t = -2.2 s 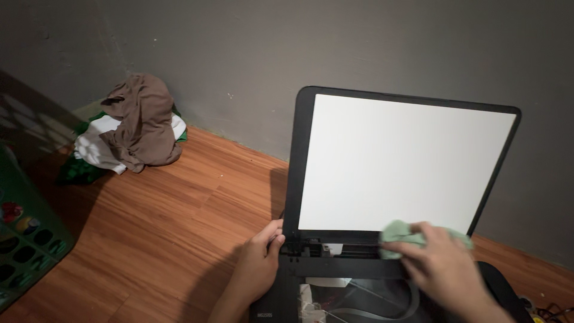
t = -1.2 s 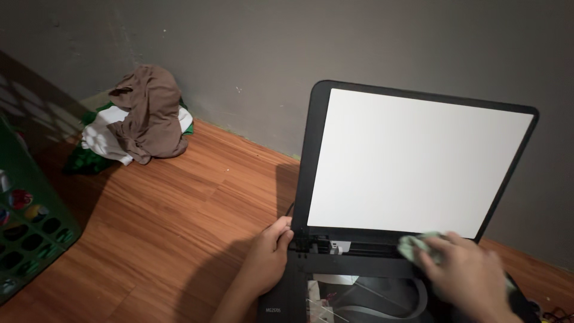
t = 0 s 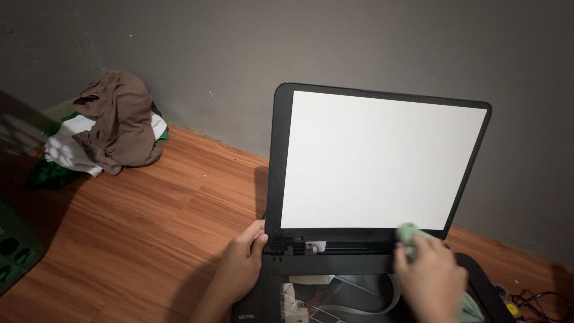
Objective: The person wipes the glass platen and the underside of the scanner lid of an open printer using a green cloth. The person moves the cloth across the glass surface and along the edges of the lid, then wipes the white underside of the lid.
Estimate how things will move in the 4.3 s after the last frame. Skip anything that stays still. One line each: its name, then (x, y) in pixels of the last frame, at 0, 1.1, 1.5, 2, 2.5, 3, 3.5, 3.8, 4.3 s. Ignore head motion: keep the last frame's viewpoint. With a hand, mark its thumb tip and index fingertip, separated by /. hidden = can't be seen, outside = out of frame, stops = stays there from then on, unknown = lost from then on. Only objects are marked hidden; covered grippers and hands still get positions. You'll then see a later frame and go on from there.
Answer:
light green cloth: (423, 251) (375, 250) (415, 248) (446, 238) (401, 124) (303, 208) (307, 110) (300, 191) (318, 244)
left hand: (266, 233)/(277, 225) (265, 233)/(275, 225) (265, 233)/(267, 222) (265, 235)/(265, 222) (265, 235)/(262, 218) (264, 238)/(269, 230) (260, 234)/(275, 227) (258, 235)/(270, 220) (260, 235)/(262, 226)
right hand: (402, 252)/(413, 248) (356, 247)/(362, 242) (400, 246)/(405, 238) (459, 219)/(456, 222) (379, 119)/(389, 97) (288, 242)/(269, 219) (297, 139)/(280, 116) (286, 214)/(269, 202) (293, 262)/(292, 241)

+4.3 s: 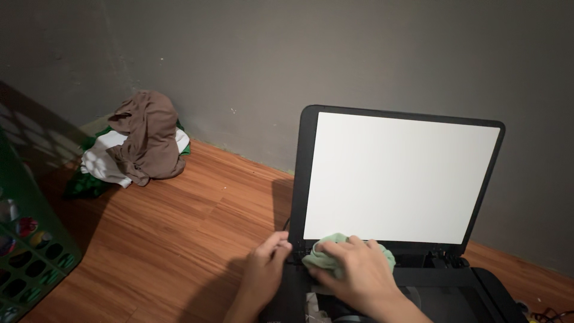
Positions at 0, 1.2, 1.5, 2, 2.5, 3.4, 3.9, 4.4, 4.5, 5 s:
light green cloth: (343, 253) (342, 256) (344, 256) (343, 260) (342, 256) (349, 260) (342, 255) (353, 262) (352, 262) (348, 263)
right hand: (319, 270)/(318, 250) (298, 251)/(309, 248) (300, 248)/(311, 245) (307, 258)/(314, 258) (314, 254)/(321, 250) (303, 248)/(312, 240) (314, 244)/(321, 237) (305, 262)/(309, 254) (311, 254)/(317, 243) (306, 271)/(301, 255)

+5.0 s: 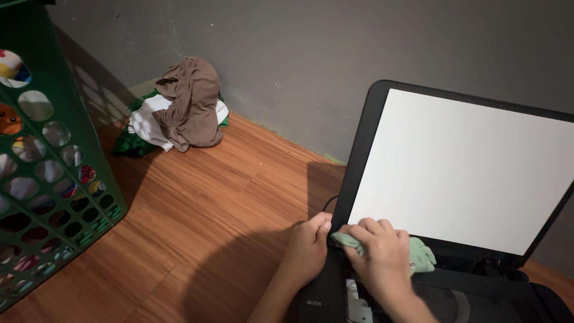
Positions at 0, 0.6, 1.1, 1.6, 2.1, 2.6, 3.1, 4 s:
light green cloth: (393, 249) (411, 271) (412, 252) (415, 257) (419, 241) (545, 302) (568, 308) (554, 304)
left hand: (327, 221)/(332, 221) (330, 216)/(333, 215) (333, 218)/(333, 218) (334, 220)/(336, 220) (328, 214)/(330, 212) (316, 219)/(320, 216) (313, 217)/(312, 216) (319, 218)/(323, 218)
right hand: (346, 251)/(343, 235) (376, 271)/(373, 250) (362, 254)/(358, 232) (362, 243)/(365, 231) (415, 246)/(417, 231) (526, 284)/(531, 280) (527, 262)/(534, 264) (506, 265)/(511, 260)

